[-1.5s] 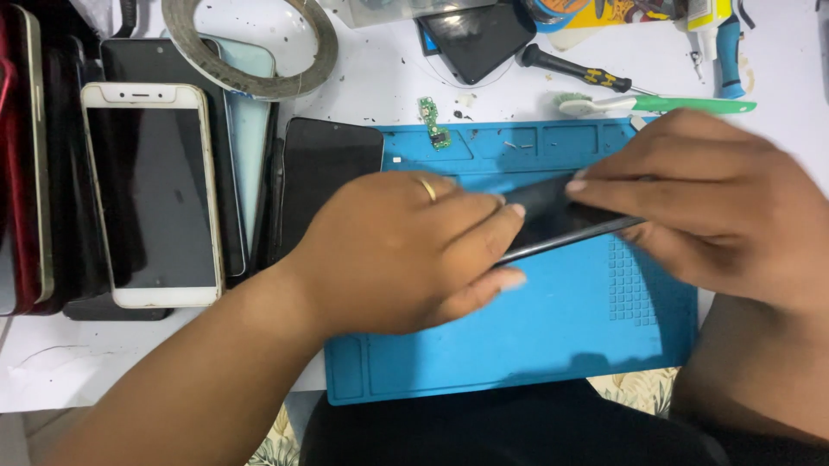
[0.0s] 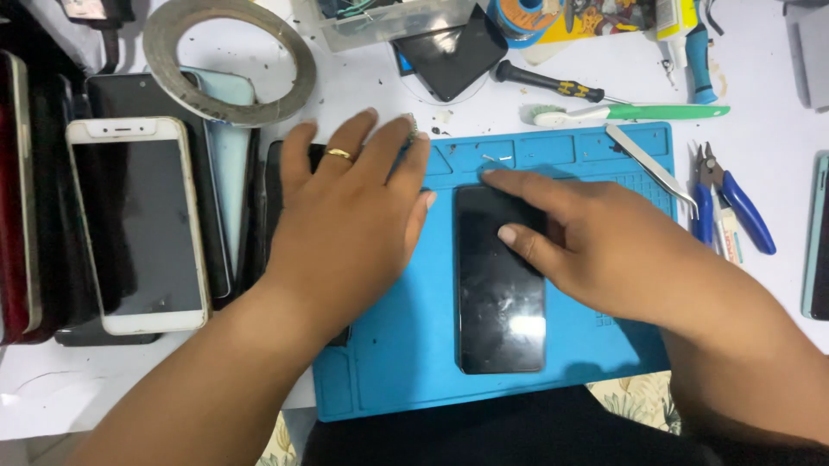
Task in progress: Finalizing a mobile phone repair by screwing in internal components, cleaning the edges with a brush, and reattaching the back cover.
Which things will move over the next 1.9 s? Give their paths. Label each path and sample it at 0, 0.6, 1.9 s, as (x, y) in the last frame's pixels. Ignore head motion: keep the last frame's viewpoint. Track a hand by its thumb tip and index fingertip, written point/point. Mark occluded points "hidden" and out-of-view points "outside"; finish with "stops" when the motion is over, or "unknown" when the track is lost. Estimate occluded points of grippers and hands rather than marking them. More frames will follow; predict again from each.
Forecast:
left hand: (424, 194)/(422, 142) (412, 179)/(422, 155) (507, 351)/(484, 273)
right hand: (510, 237)/(487, 173) (626, 163)/(633, 153) (516, 301)/(508, 202)

